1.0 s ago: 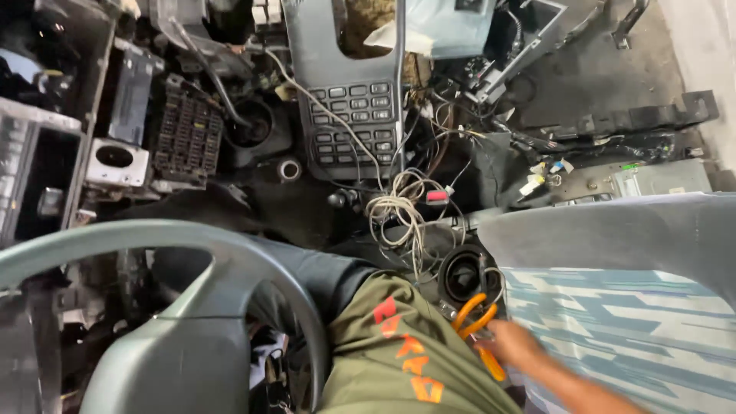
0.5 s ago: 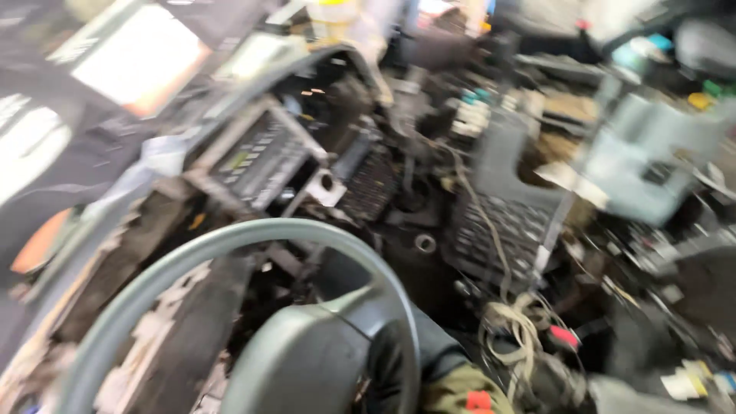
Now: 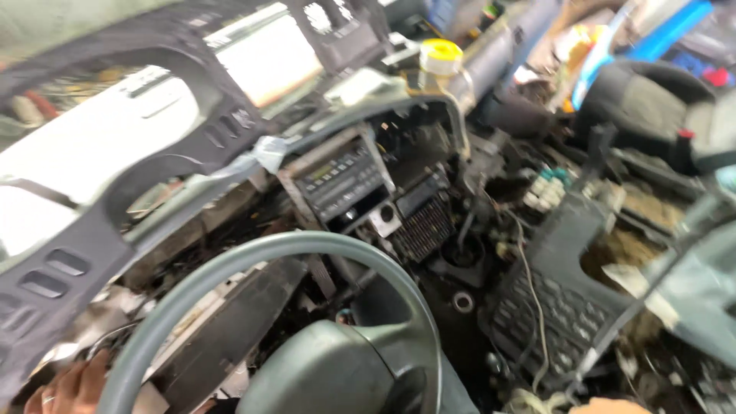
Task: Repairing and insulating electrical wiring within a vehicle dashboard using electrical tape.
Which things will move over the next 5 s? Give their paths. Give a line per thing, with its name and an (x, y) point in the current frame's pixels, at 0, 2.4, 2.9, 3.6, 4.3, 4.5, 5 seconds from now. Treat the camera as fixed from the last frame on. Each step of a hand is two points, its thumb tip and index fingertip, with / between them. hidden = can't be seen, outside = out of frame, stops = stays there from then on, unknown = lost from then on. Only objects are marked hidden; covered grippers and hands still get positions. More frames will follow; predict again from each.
metal utility knife body: hidden hidden hidden outside outside outside (337, 397)
shiny snap-off knife blade: hidden hidden (476, 41) (374, 85) (253, 320) (257, 333) (257, 333)
right hand: (581, 409)/(583, 404) (449, 70)/(459, 68) (469, 53)/(482, 42) (382, 95)/(373, 44) (266, 291)/(252, 260) (281, 296)/(266, 269) (382, 383)/(355, 366)

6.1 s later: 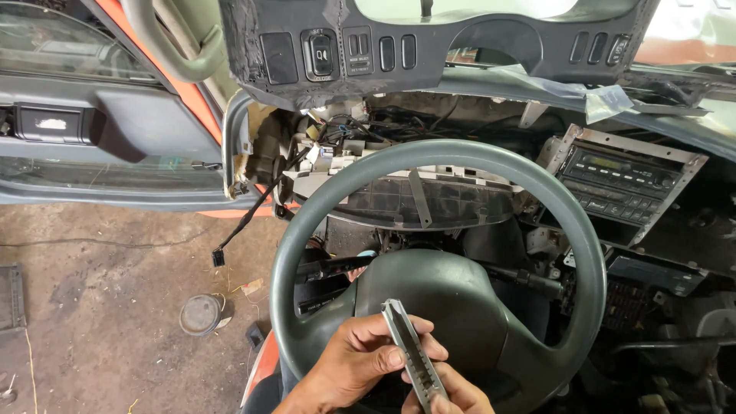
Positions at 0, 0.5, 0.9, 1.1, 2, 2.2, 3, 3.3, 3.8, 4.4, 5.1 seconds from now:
metal utility knife body: (412, 351) (419, 365) (417, 351) (413, 336) (379, 294) (375, 305) (248, 303) (368, 322) (351, 298) (388, 306) (277, 262)
small metal blade slider: hidden hidden hidden hidden (398, 318) (398, 334) hidden hidden (372, 325) (407, 330) (433, 372)
small black knife end cap: hidden hidden hidden hidden (419, 343) (422, 355) (446, 236) (454, 196) (446, 195) (436, 195) (436, 195)
left hand: (399, 352)/(426, 327) (414, 374)/(436, 348) (414, 356)/(433, 331) (409, 341)/(427, 319) (404, 320)/(405, 289) (389, 319)/(404, 291) (182, 298)/(266, 297) (316, 274)/(370, 297) (297, 271)/(360, 283) (357, 300)/(403, 304) (214, 252)/(286, 243)
right hand: (442, 398)/(413, 366) (442, 397)/(417, 367) (442, 384)/(414, 388) (434, 364)/(406, 367) (426, 348)/(409, 341) (419, 350)/(399, 349) (437, 375)/(432, 384) (450, 203)/(456, 186) (434, 268)/(418, 265) (418, 325)/(397, 336) (441, 368)/(416, 340)

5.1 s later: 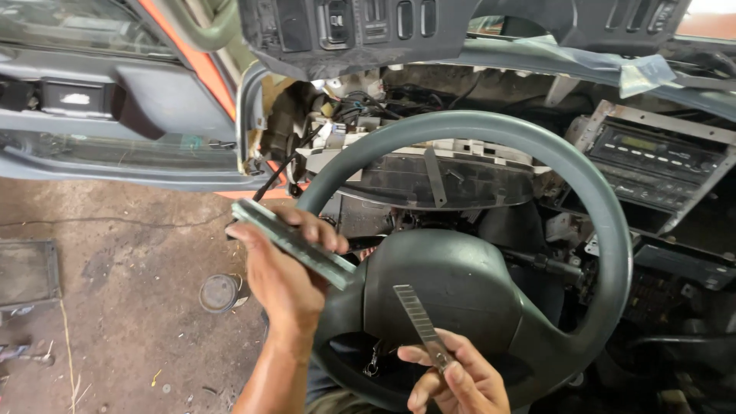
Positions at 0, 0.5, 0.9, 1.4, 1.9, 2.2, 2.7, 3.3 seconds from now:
metal utility knife body: (293, 244) (390, 303) (383, 301) (386, 303) (386, 300) (386, 299) (388, 300) (388, 311)
worn snap-off knife blade: (419, 320) (423, 304) (420, 298) (447, 294) (443, 287) (442, 286) (425, 291) (415, 302)
small metal blade slider: (444, 361) (449, 348) (448, 348) (464, 348) (459, 339) (458, 338) (447, 337) (459, 338)
left hand: (233, 231)/(302, 226) (424, 311)/(422, 314) (418, 307)/(414, 314) (415, 307)/(433, 299) (413, 298)/(430, 292) (412, 296)/(429, 290) (419, 304)/(428, 298) (427, 314)/(427, 319)
right hand: (453, 358)/(428, 330) (452, 352)/(441, 338) (445, 353)/(438, 347) (489, 343)/(455, 358) (480, 328)/(457, 357) (478, 327)/(455, 354) (453, 343)/(437, 348) (465, 346)/(448, 330)

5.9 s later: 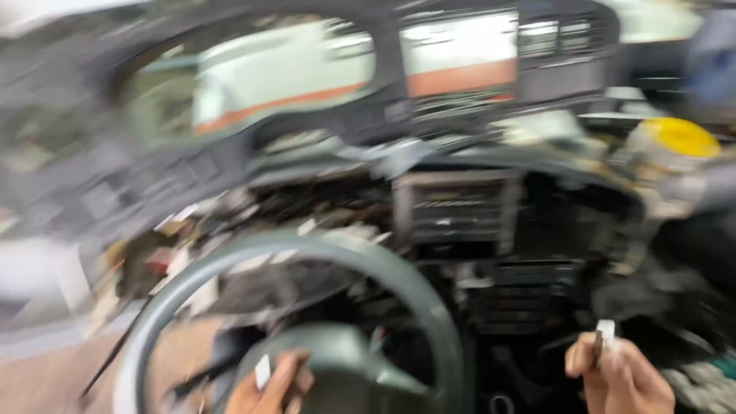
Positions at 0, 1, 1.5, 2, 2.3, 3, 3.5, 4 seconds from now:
metal utility knife body: (263, 373) (230, 343) (197, 404) outside outside outside outside outside
shiny snap-off knife blade: hidden (255, 362) outside outside outside outside outside outside
small metal blade slider: (604, 337) outside outside outside outside outside outside outside
left hand: (285, 370)/(303, 370) (257, 352)/(226, 356) (236, 391)/(233, 397) outside outside outside outside outside
right hand: (608, 341)/(578, 338) outside outside outside outside outside outside outside

